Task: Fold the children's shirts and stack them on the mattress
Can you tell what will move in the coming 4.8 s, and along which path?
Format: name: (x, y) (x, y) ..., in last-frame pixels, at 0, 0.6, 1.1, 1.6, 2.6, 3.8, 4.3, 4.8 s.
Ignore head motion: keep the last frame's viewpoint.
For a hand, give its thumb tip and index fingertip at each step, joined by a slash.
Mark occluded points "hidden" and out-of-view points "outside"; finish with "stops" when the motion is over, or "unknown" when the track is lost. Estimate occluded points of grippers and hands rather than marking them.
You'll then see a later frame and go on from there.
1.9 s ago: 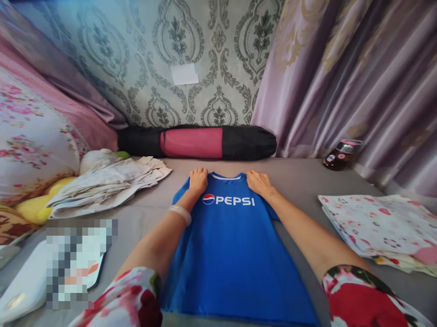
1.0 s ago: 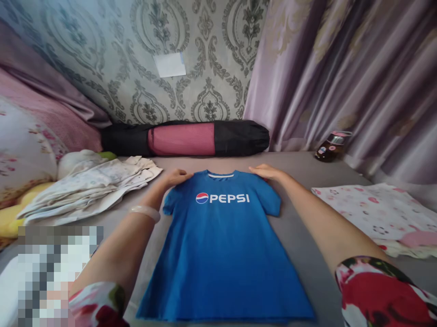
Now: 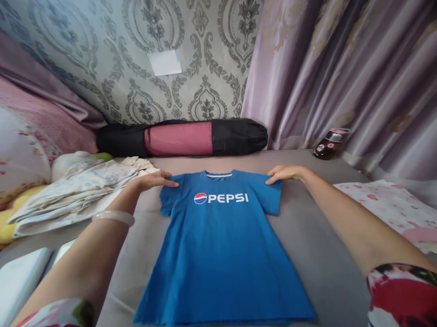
blue Pepsi children's T-shirt: (221, 233) (222, 232) (222, 233) (222, 233) (219, 234) (224, 253) (225, 232) (224, 247)
left hand: (178, 186)/(175, 186) (171, 188)/(164, 188) (199, 185)/(201, 179) (206, 191)/(204, 180) (309, 316)/(299, 311) (211, 266)/(215, 264) (165, 207)/(159, 217) unknown
right hand: (265, 186)/(272, 183) (268, 186)/(280, 185) (239, 181)/(239, 173) (238, 181)/(236, 173) (277, 207)/(266, 208) (258, 264)/(247, 237) (199, 317)/(191, 309) (143, 319)/(140, 315)

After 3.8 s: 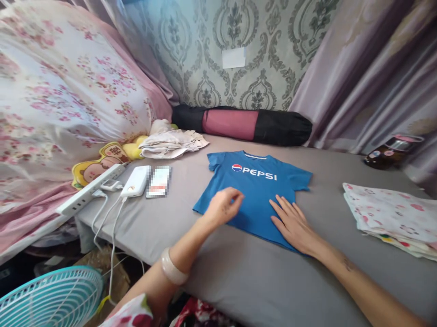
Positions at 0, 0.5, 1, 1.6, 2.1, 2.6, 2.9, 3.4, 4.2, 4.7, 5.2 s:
left hand: (243, 197)/(244, 201) (213, 165)/(208, 171) unknown
right hand: (273, 217)/(269, 201) (231, 217)/(225, 216) (199, 211)/(195, 211) (192, 213)/(192, 213) (245, 180)/(245, 174) (243, 209)/(243, 193) (245, 221)/(241, 206) (279, 217)/(277, 203) (304, 219)/(297, 225) (292, 226)/(296, 241) (292, 234)/(296, 241)

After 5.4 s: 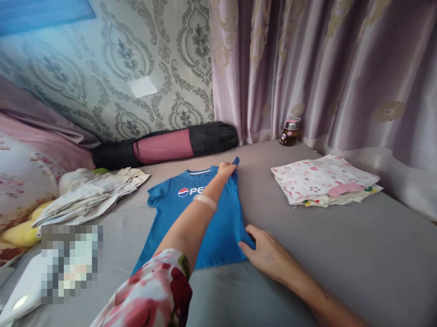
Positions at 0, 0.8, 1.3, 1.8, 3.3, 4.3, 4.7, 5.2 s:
left hand: (236, 167)/(236, 169) (209, 177)/(204, 169) (232, 181)/(228, 174) (231, 176)/(227, 168) (229, 220)/(230, 204) (210, 178)/(204, 180) (211, 178)/(211, 177) (214, 184)/(219, 182)
right hand: (242, 242)/(246, 244) (229, 253)/(223, 250) (226, 274)/(218, 240) (227, 273)/(218, 239) (221, 279)/(210, 255) stops

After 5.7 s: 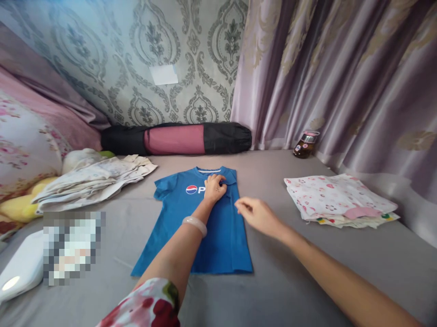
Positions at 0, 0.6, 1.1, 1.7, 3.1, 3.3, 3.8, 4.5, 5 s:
left hand: (223, 185)/(226, 181) (220, 185)/(225, 182) (220, 184)/(224, 183) (212, 181)/(219, 181) (192, 196)/(189, 187) stops
right hand: (239, 205)/(234, 209) (232, 180)/(234, 182) (230, 180)/(228, 173) (223, 179)/(227, 172) (215, 177)/(224, 172) (214, 173)/(221, 168) (214, 174)/(221, 169) (204, 180)/(205, 174) (219, 177)/(224, 171)

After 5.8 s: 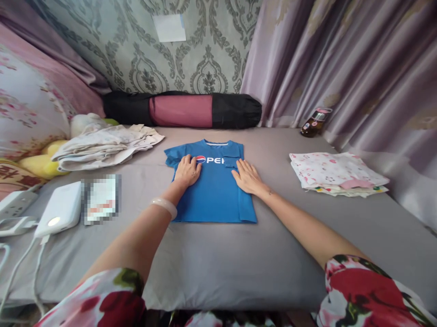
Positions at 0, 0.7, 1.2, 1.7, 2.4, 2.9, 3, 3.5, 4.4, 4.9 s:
left hand: (201, 164)/(197, 159) (197, 178)/(192, 173) (196, 181)/(189, 172) (195, 181)/(189, 173) (183, 180)/(178, 174) (178, 179)/(175, 180) (177, 178)/(174, 181) (175, 178)/(176, 183) (180, 177)/(179, 182) (193, 177)/(192, 182)
right hand: (233, 171)/(238, 162) (230, 186)/(233, 175) (225, 179)/(231, 168) (231, 151)/(234, 151) (227, 149)/(232, 147) (216, 146)/(215, 144) (211, 148)/(207, 143) (180, 147)/(181, 150) (184, 149)/(181, 150) (207, 152)/(205, 152)

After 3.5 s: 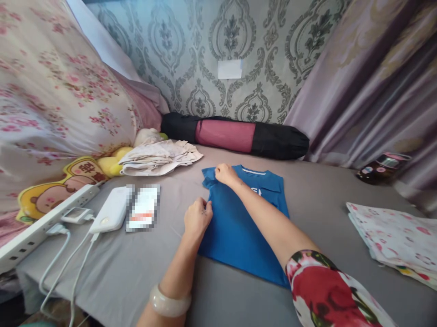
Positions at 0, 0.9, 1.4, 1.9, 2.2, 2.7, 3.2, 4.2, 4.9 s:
blue Pepsi children's T-shirt: (241, 219) (243, 218) (257, 221) (256, 219) (256, 220) (253, 217) stops
left hand: (209, 202)/(208, 208) (216, 205)/(214, 209) (233, 211)/(228, 213) (228, 214)/(232, 213) (230, 217)/(235, 208) (237, 224)/(234, 206) (231, 212)/(232, 206) (204, 198)/(209, 195) (206, 199)/(210, 196)
right hand: (217, 170)/(217, 173) (221, 173)/(217, 173) (243, 181)/(242, 180) (243, 181)/(246, 178) (246, 182)/(244, 175) (225, 175)/(230, 170) (227, 174)/(231, 168) (211, 220)/(216, 203) (212, 234)/(212, 218)

